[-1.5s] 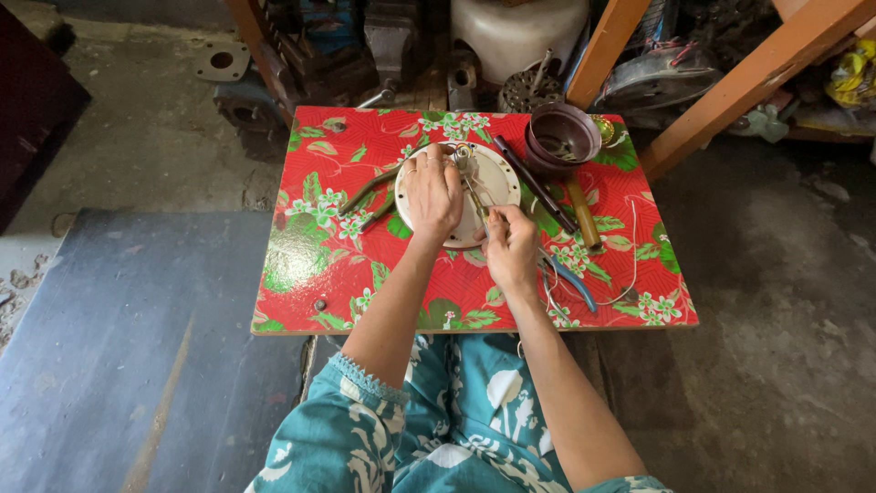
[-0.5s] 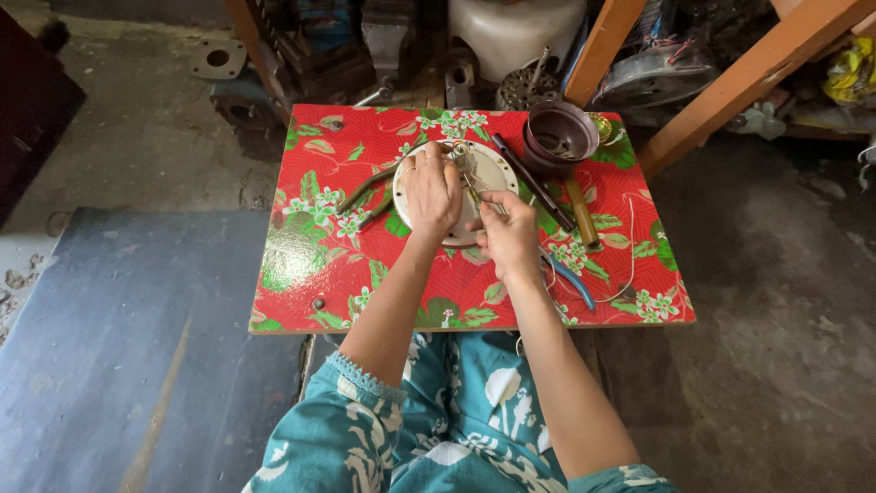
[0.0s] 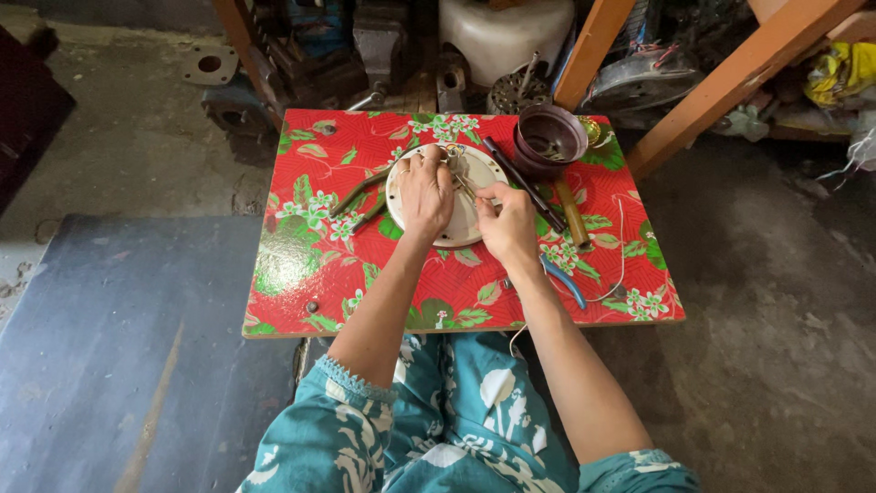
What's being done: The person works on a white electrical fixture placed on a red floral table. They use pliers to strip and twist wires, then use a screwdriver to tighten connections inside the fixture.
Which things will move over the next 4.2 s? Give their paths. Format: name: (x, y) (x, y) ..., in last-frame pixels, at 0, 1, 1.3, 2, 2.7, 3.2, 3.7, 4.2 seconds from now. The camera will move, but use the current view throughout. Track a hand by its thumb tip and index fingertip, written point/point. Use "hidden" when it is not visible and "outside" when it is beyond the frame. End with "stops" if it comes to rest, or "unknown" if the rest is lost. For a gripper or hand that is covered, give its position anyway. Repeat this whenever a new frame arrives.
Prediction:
left hand: (441, 167)/(442, 157) (462, 189)/(449, 150) (464, 188)/(448, 152) (465, 143)/(475, 148) (469, 138)/(471, 151) stops
right hand: (480, 200)/(479, 195) (482, 199)/(480, 196) (482, 200)/(482, 196) (482, 203)/(482, 192) (473, 205)/(482, 216) (469, 207)/(481, 203) (478, 214)/(477, 201) (474, 204)/(480, 209)

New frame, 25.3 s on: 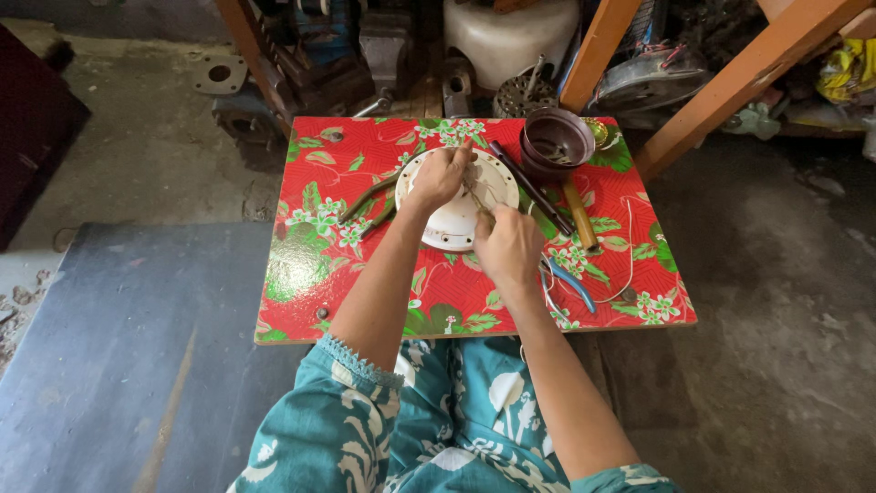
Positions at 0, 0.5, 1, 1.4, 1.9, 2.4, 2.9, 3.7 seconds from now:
small yellowish-handled screwdriver: (480, 207) (480, 204) (480, 202) (481, 203) (484, 207) (483, 212) (506, 159) (488, 169)
left hand: (466, 143)/(469, 158) (466, 144)/(469, 158) (466, 143)/(469, 158) (467, 144)/(469, 160) (470, 172)/(454, 146) (463, 194)/(448, 167) (465, 195)/(433, 160) (470, 209)/(436, 162)
right hand: (481, 214)/(491, 222) (482, 210)/(492, 221) (481, 209)/(493, 219) (479, 206)/(497, 218) (484, 216)/(501, 208) (482, 224)/(492, 211) (507, 175)/(505, 179) (473, 179)/(470, 167)

